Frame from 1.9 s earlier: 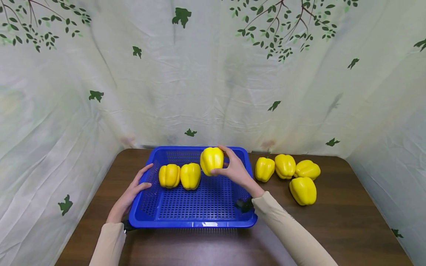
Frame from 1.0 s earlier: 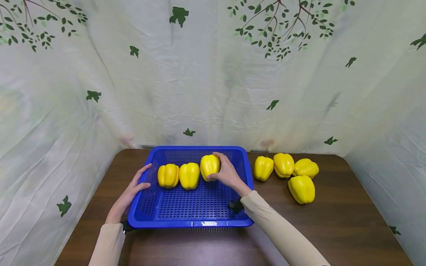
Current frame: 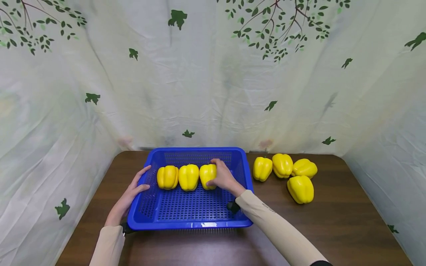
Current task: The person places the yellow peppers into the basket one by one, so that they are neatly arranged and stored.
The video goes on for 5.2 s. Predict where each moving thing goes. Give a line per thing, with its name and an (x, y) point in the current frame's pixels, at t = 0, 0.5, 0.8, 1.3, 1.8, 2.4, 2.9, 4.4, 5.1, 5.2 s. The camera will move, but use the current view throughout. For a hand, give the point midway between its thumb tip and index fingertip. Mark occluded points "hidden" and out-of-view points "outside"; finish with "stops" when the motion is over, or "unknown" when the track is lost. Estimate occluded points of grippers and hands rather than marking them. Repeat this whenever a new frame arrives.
right hand: (203, 172) (205, 167) (209, 162) (229, 158) (242, 157) (257, 162) (269, 169) (300, 183) (296, 188) (296, 188)

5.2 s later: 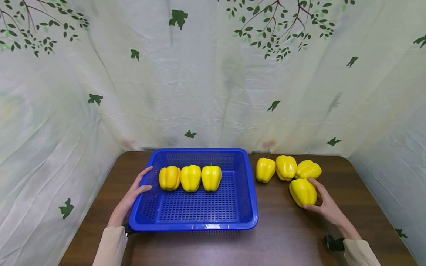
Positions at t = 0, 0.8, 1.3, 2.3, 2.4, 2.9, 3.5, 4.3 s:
yellow bell pepper: (303, 192) (298, 187) (285, 177) (249, 175) (245, 176) (229, 181) (209, 188) (185, 197)
right hand: (299, 190) (296, 184) (284, 175) (248, 172) (243, 173) (226, 177) (205, 185) (179, 194)

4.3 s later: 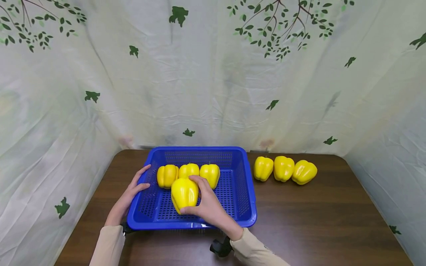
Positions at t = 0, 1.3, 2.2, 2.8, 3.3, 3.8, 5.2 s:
yellow bell pepper: (184, 195) (162, 202) (161, 206) stops
right hand: (178, 192) (156, 200) (158, 201) (175, 187) (199, 178) (219, 171) (257, 167)

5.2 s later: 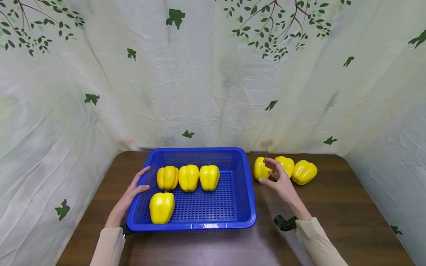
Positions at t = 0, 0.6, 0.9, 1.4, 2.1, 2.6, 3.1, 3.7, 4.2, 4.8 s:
yellow bell pepper: (261, 168) (261, 168) (261, 168) (263, 168) (261, 171) (260, 171) (261, 169) (264, 164) (261, 164) (244, 171)
right hand: (256, 168) (260, 167) (260, 167) (258, 166) (256, 170) (256, 170) (258, 169) (262, 164) (259, 164) (242, 171)

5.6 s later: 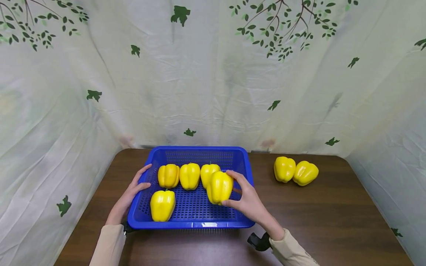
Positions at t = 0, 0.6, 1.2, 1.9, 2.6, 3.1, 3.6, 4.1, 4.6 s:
yellow bell pepper: (220, 188) (205, 193) (191, 198) (186, 201) (185, 204) stops
right hand: (218, 186) (202, 192) (188, 196) (181, 199) (182, 201) (189, 195) (210, 185) (228, 180) (249, 175)

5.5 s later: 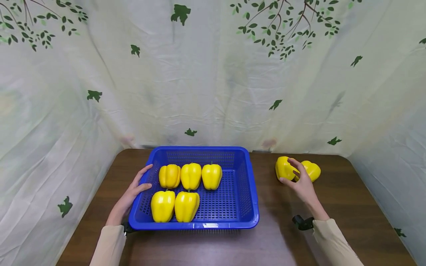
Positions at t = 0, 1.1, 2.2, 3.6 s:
yellow bell pepper: (286, 168) (284, 170) (281, 173) (265, 174)
right hand: (279, 168) (281, 167) (276, 172) (259, 171)

